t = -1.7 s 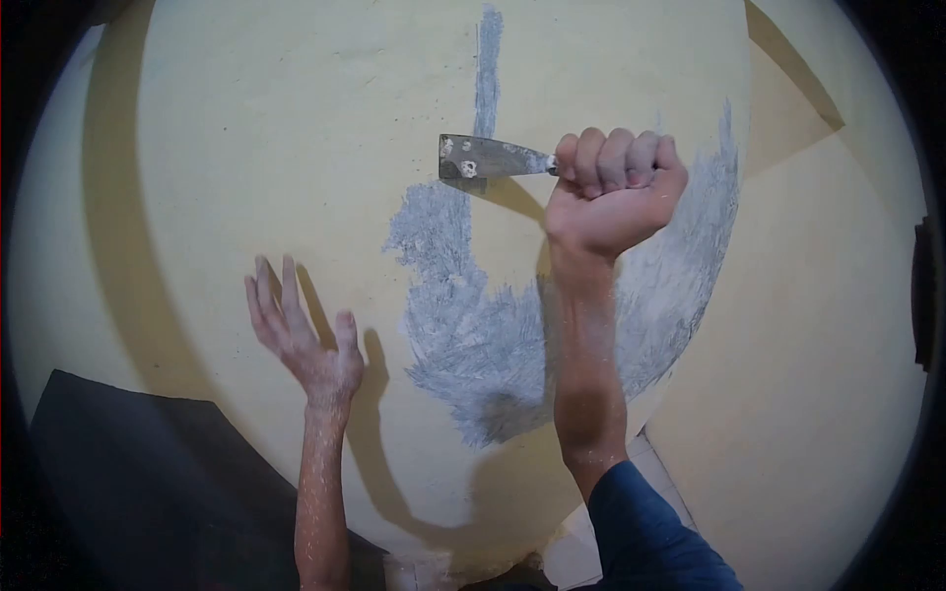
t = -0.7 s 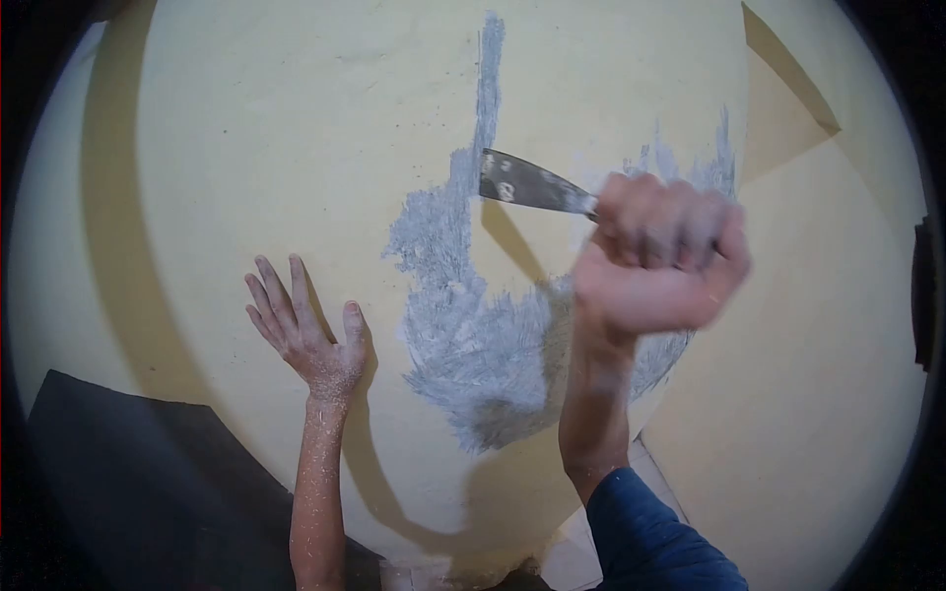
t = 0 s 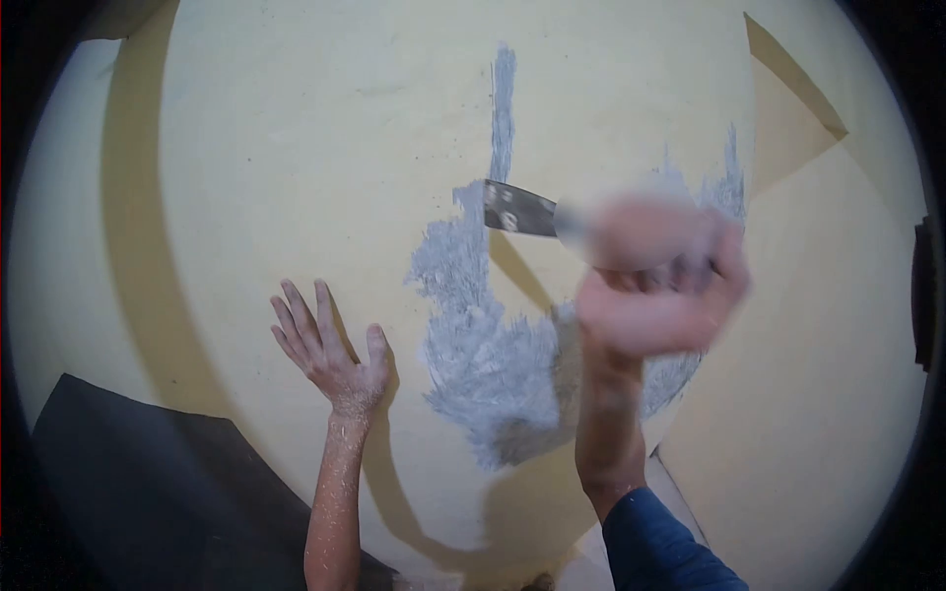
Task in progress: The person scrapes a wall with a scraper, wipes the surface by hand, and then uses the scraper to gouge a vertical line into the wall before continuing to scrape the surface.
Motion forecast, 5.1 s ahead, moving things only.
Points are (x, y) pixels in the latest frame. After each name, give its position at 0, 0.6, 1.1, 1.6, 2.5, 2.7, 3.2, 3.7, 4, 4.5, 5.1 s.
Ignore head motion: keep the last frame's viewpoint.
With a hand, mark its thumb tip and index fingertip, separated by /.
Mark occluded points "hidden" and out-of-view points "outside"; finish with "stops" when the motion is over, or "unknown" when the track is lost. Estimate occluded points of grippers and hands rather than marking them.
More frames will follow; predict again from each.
metal paint scraper: (532, 214) (501, 227) (532, 237) (523, 229) (506, 233) (513, 240) (503, 244) (487, 246) (448, 256) (442, 256) (451, 255)
right hand: (723, 227)/(680, 277) (672, 213)/(626, 268) (666, 215)/(628, 272) (701, 236)/(653, 285) (667, 232)/(623, 292) (671, 229)/(624, 285) (655, 240)/(615, 296) (625, 237)/(581, 293) (623, 231)/(584, 292) (613, 251)/(569, 301) (622, 252)/(574, 306)

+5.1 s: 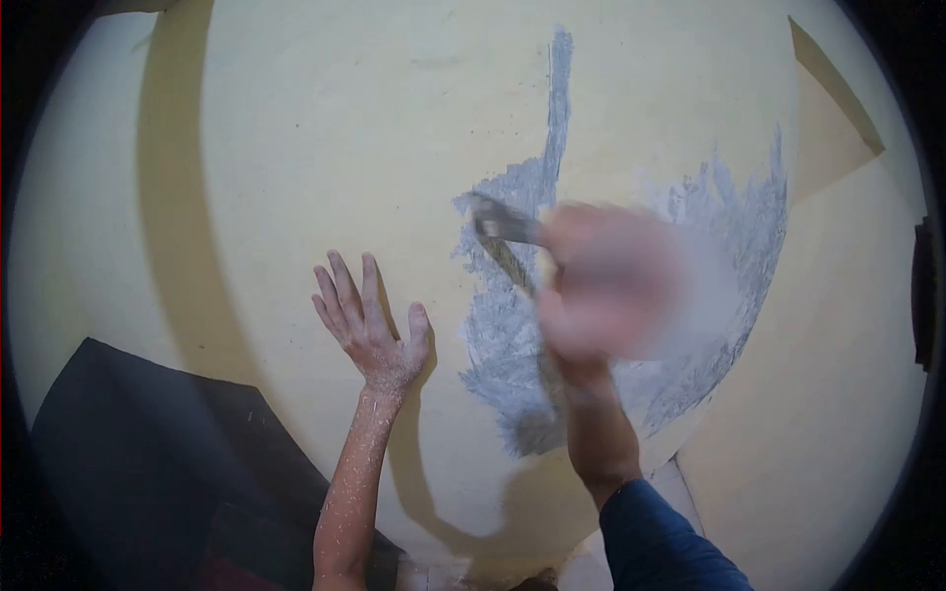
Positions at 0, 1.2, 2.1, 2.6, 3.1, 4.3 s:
metal paint scraper: (513, 225) (476, 235) (464, 248) (471, 251) (487, 255) (499, 259)
right hand: (683, 233)/(632, 286) (636, 227)/(600, 285) (603, 209)/(583, 279) (601, 222)/(567, 297) (603, 246)/(583, 302) (628, 248)/(606, 317)

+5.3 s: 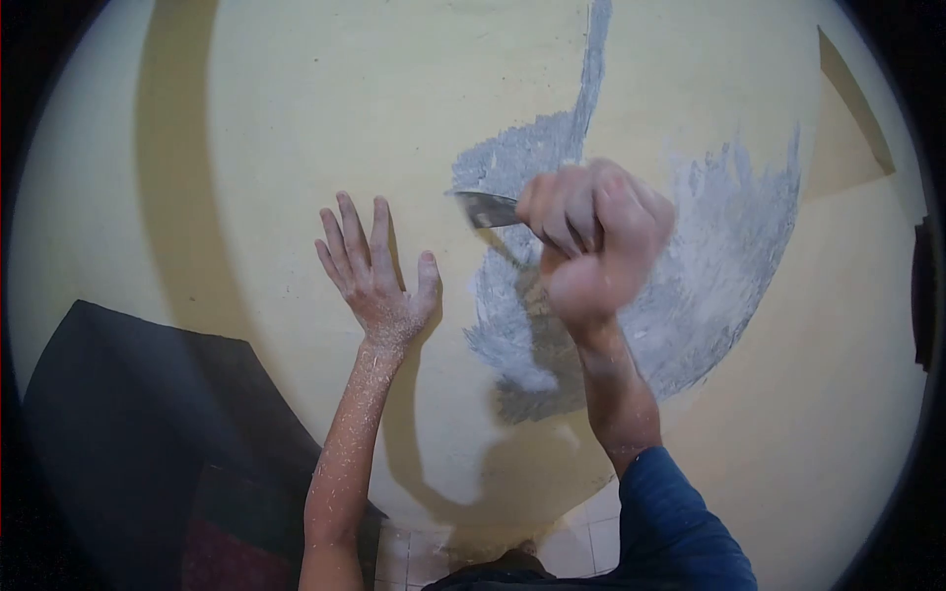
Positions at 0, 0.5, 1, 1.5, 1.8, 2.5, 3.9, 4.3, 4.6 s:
metal paint scraper: (495, 210) (509, 197) (509, 192) (477, 187) (463, 176) (488, 163) (481, 183) (452, 192) (470, 197)
right hand: (627, 184)/(606, 250) (657, 191)/(625, 255) (593, 162)/(571, 242) (659, 191)/(615, 260) (637, 171)/(592, 239) (612, 118)/(580, 181) (567, 156)/(553, 218) (566, 142)/(552, 214) (533, 172)/(520, 235)

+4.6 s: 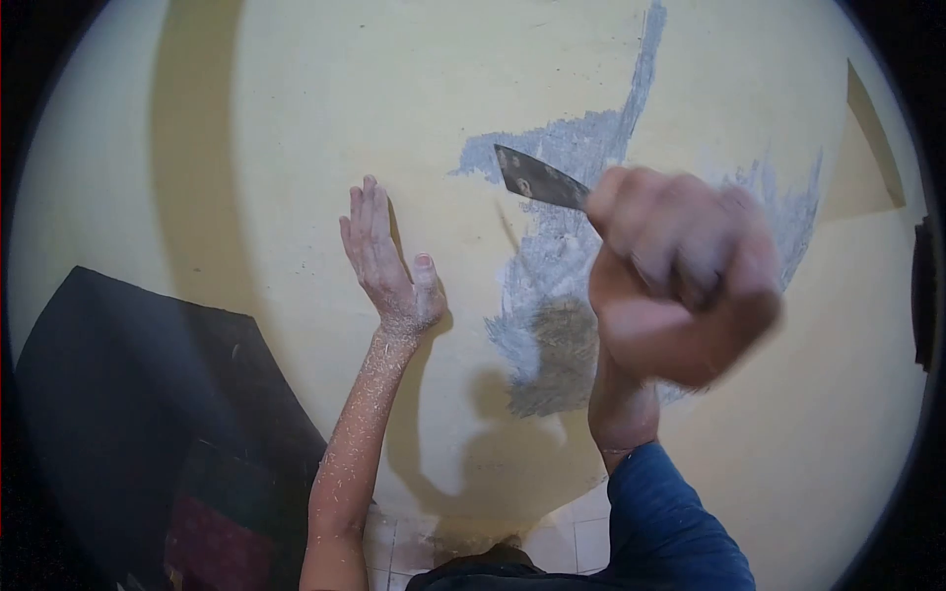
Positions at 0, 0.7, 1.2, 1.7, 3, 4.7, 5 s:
metal paint scraper: (545, 182) (499, 189) (500, 196) (495, 190) (473, 182) (425, 216) (445, 208)
left hand: (426, 247)/(377, 187) (420, 249)/(369, 188) (417, 249)/(366, 187) (410, 251)/(363, 190) (404, 252)/(360, 192) (399, 256)/(356, 194) (397, 256)/(352, 193)
right hand: (622, 165)/(589, 228) (665, 194)/(642, 263) (615, 205)/(584, 233) (605, 186)/(598, 253) (620, 172)/(571, 220) (542, 185)/(544, 259) (536, 186)/(525, 251)

